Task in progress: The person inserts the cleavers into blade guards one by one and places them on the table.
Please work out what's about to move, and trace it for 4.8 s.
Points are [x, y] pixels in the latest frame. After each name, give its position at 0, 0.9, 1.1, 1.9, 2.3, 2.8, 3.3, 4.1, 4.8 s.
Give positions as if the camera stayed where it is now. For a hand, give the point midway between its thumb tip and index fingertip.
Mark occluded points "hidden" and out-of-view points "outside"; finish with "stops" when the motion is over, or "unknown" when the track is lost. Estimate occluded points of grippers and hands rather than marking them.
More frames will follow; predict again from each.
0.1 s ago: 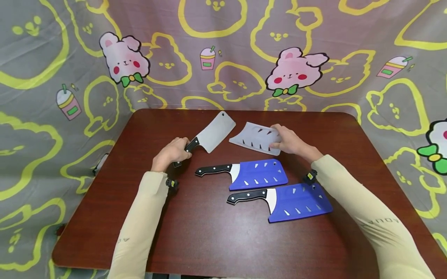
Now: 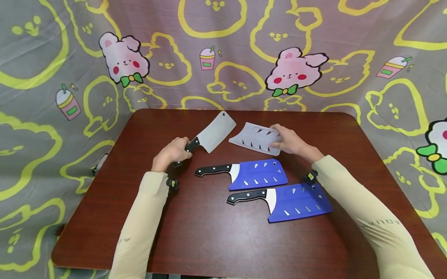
steel cleaver with black handle: [210, 135] [222, 134] [225, 128] [235, 116] [235, 122] [233, 119] [236, 118] [239, 120] [246, 148]
translucent white blade guard: [256, 138] [276, 133] [279, 132] [299, 122] [309, 120] [315, 119] [316, 119] [319, 120] [327, 128]
left hand: [189, 152] [199, 147] [202, 141] [204, 133] [198, 138] [197, 137] [199, 137] [201, 137] [210, 151]
right hand: [270, 137] [290, 129] [294, 126] [324, 102] [342, 98] [350, 96] [352, 97] [355, 96] [364, 97]

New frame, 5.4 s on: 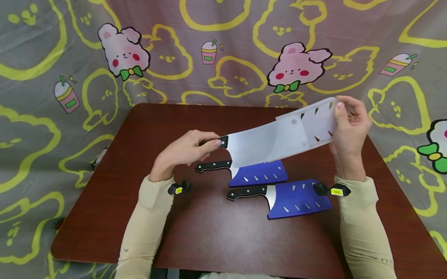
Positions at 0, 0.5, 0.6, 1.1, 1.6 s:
steel cleaver with black handle: [257, 143] [261, 141] [261, 141] [268, 141] hidden
translucent white blade guard: [306, 129] [274, 139] [274, 138] [283, 138] hidden
left hand: [217, 148] [228, 147] [227, 147] [233, 149] unknown
right hand: [340, 99] [307, 110] [305, 110] [303, 113] unknown

